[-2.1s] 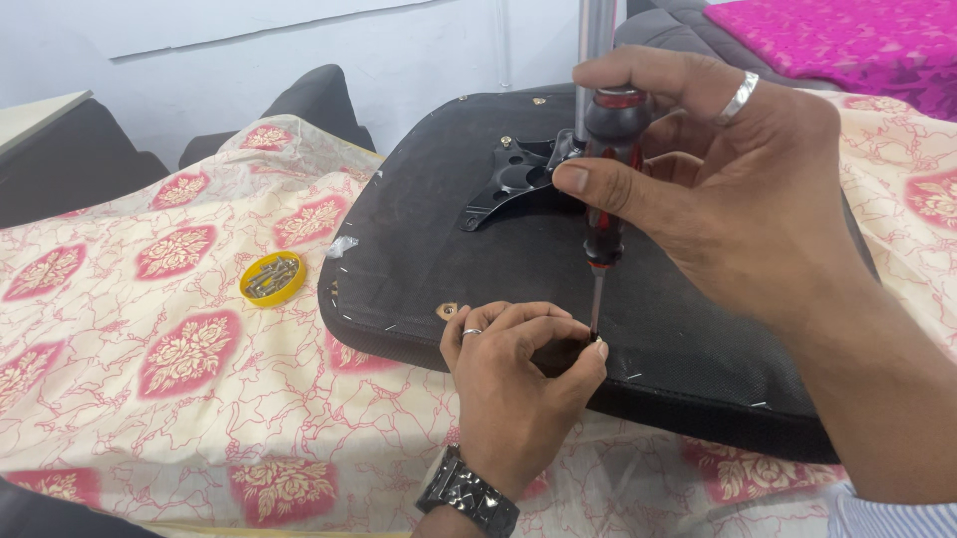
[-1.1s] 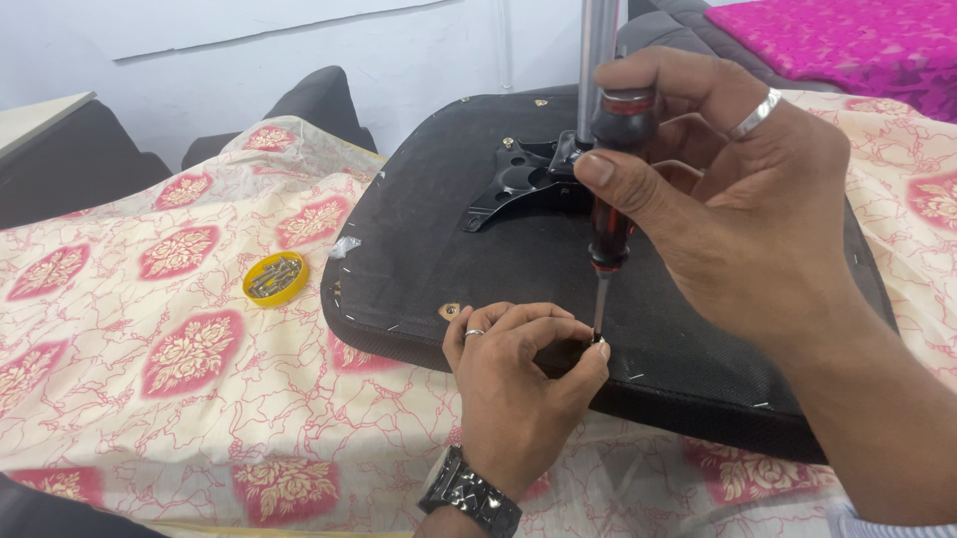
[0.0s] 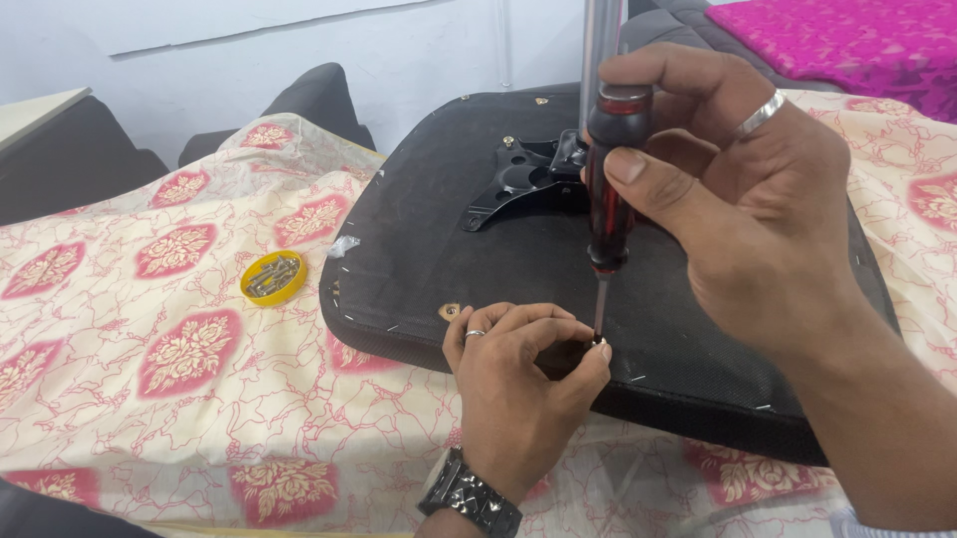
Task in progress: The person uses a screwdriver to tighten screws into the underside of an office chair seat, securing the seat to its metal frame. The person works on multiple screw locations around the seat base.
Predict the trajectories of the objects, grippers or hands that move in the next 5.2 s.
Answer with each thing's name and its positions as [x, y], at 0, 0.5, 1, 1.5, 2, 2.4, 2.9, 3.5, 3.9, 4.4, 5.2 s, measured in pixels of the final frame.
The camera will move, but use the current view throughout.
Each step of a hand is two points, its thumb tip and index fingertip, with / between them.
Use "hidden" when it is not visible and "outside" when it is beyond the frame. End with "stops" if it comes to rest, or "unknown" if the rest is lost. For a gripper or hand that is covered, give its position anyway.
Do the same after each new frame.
red and black screwdriver: [610, 220] [615, 216] [614, 221] [612, 222] [609, 220] [612, 211] [612, 209] [624, 213] [628, 225] [628, 211] [616, 217]
left hand: [601, 350]/[589, 341] [602, 351]/[592, 343] [604, 351]/[590, 342] [602, 351]/[588, 340] [600, 347]/[588, 338] [600, 348]/[588, 339] [601, 349]/[589, 341] [601, 349]/[589, 341] [601, 349]/[589, 341] [604, 347]/[589, 341] [607, 337]/[601, 309]
right hand: [611, 165]/[614, 83] [623, 151]/[611, 71] [584, 165]/[602, 83] [596, 178]/[615, 89] [591, 166]/[609, 82] [635, 149]/[616, 70] [623, 149]/[618, 60] [613, 155]/[641, 72] [595, 163]/[641, 70] [637, 140]/[645, 50] [612, 148]/[636, 57]

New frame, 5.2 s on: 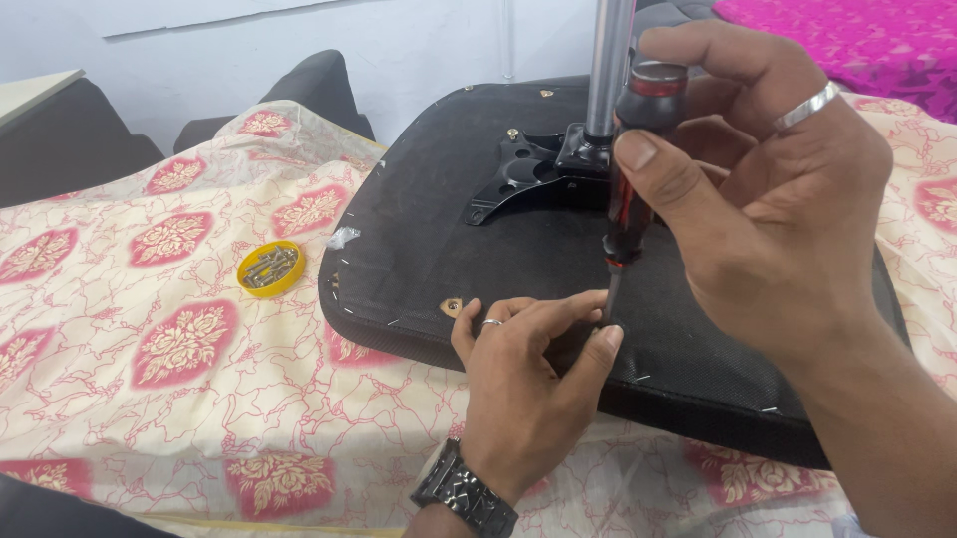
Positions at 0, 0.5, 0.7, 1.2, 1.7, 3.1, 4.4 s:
left hand: [612, 335]/[606, 307] [621, 311]/[632, 307] [622, 311]/[630, 309] [634, 309]/[620, 297] [637, 306]/[627, 292] [638, 289]/[626, 282] [633, 292]/[626, 287]
right hand: [628, 142]/[657, 48] [640, 145]/[651, 72] [633, 141]/[651, 69] [633, 136]/[647, 70] [617, 152]/[635, 70] [596, 140]/[607, 71] [634, 133]/[630, 51]

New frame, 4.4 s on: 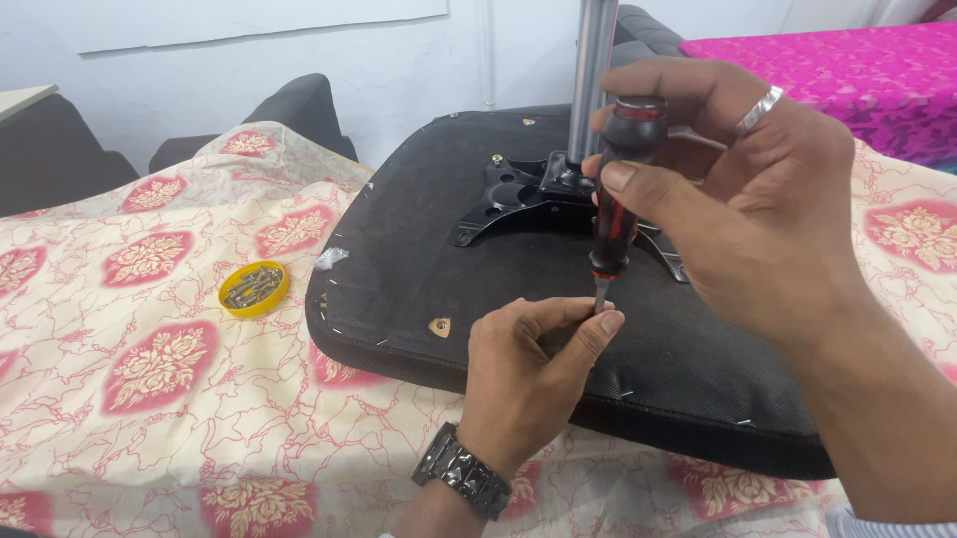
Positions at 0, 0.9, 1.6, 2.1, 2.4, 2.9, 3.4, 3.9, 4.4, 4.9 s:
red and black screwdriver: [613, 230] [621, 242] [615, 244] [613, 240] [612, 234] [619, 237] [616, 232] [611, 230] [633, 232] [629, 228]
left hand: [618, 315]/[610, 310] [626, 326]/[597, 325] [627, 338]/[597, 335] [612, 343]/[596, 339] [605, 358]/[594, 336] [588, 363]/[592, 341] stops
right hand: [622, 169]/[619, 93] [579, 191]/[617, 96] [571, 177]/[603, 83] [583, 181]/[614, 101] [604, 168]/[617, 90] [601, 174]/[631, 91] [605, 160]/[609, 85] [615, 171]/[615, 93] [648, 144]/[643, 85] [636, 154]/[637, 79]

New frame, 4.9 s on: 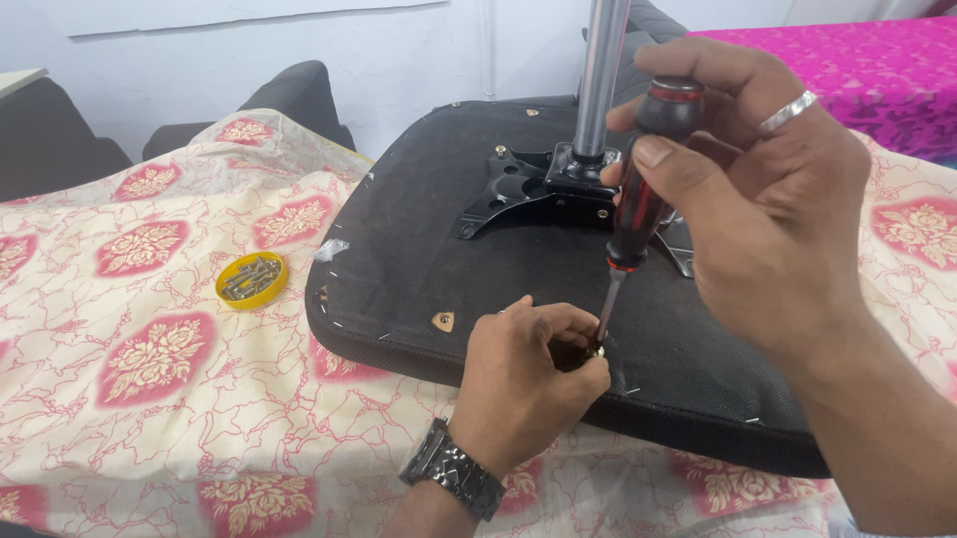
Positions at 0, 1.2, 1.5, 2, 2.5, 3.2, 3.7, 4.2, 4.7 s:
right hand: [644, 146]/[645, 68] [665, 141]/[674, 64] [616, 166]/[658, 77] [616, 156]/[647, 55] [612, 149]/[621, 69] [611, 146]/[642, 58] [623, 137]/[649, 52] [620, 144]/[654, 57] [628, 136]/[656, 48]

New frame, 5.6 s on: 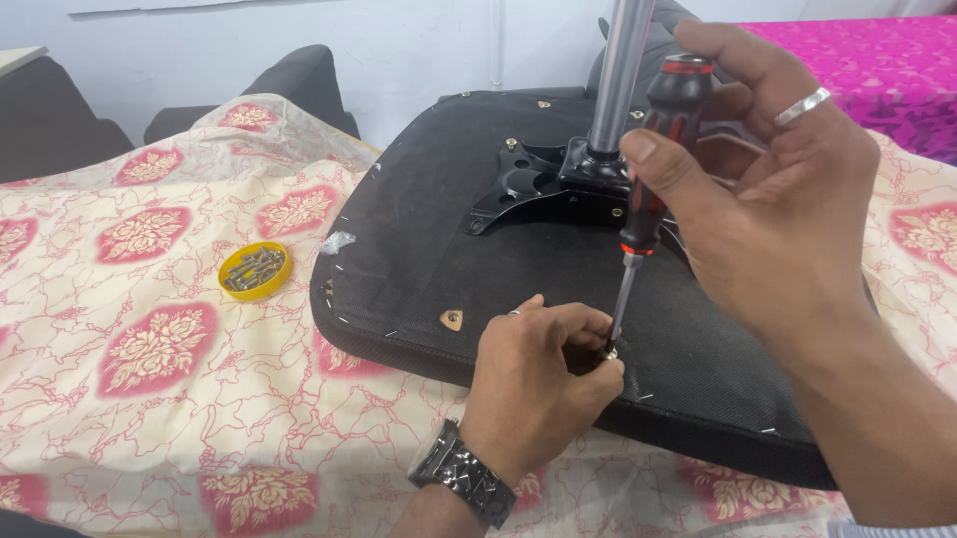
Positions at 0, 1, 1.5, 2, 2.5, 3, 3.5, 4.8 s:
red and black screwdriver: [646, 211] [643, 215] [654, 215] [659, 214] [683, 204] [738, 218] [675, 311] [632, 246]
left hand: [610, 356]/[610, 334] [613, 359]/[612, 333] [613, 359]/[614, 335] [614, 358]/[616, 332] [610, 358]/[620, 340] [623, 356]/[622, 345] [613, 358]/[635, 354] [619, 353]/[628, 336]
right hand: [627, 133]/[672, 18] [631, 139]/[673, 41] [628, 134]/[682, 34] [666, 135]/[707, 52] [710, 123]/[743, 53] [745, 105]/[733, 70] [594, 255]/[583, 239] [614, 260]/[592, 189]

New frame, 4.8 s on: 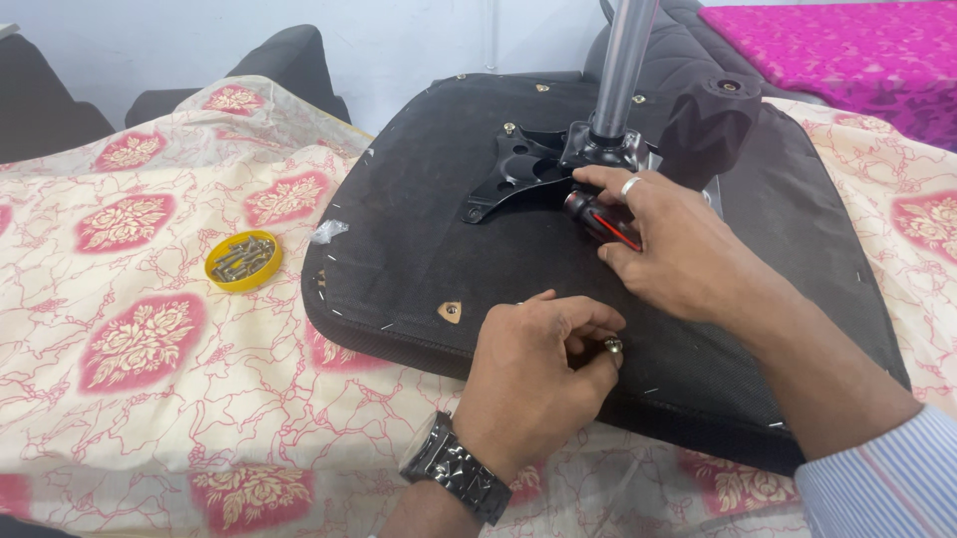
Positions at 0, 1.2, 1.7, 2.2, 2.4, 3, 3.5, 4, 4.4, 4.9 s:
left hand: [612, 345]/[622, 328] [594, 367]/[594, 282] [582, 362]/[588, 276] [579, 355]/[589, 277] [577, 357]/[591, 279] [568, 345]/[584, 275] [562, 353]/[586, 277] [562, 352]/[584, 277] [560, 350]/[581, 274] [573, 297]/[571, 254]
right hand: [609, 251]/[588, 177] [619, 360]/[622, 344] [621, 352]/[629, 356] [594, 345]/[643, 356] [607, 351]/[627, 356] [605, 351]/[656, 349] [613, 360]/[595, 360] [593, 358]/[606, 333] [599, 353]/[581, 358] [557, 262]/[570, 270]

